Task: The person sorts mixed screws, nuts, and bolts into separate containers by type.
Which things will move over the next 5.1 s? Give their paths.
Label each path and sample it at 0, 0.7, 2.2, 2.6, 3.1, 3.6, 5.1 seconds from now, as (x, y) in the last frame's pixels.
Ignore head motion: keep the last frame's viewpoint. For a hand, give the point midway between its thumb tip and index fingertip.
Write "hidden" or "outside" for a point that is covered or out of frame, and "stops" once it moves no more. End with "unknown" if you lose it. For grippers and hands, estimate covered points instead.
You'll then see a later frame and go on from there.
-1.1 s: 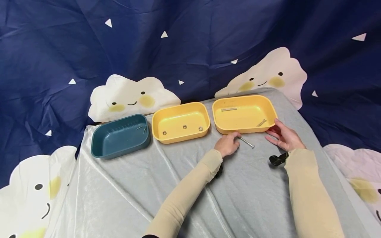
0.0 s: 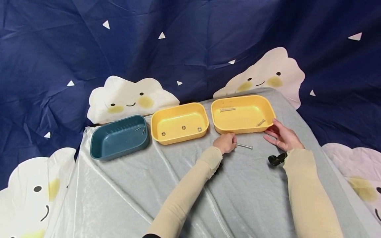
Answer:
long silver bolt: (244, 146) (244, 146) (243, 146) (242, 145) (241, 143) (240, 141) (228, 127)
left hand: (240, 144) (241, 147) (243, 146) (243, 145) (242, 143) (241, 142) (230, 128)

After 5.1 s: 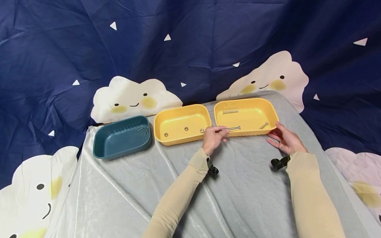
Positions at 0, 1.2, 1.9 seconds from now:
long silver bolt: (231, 129) (227, 130) (240, 121)

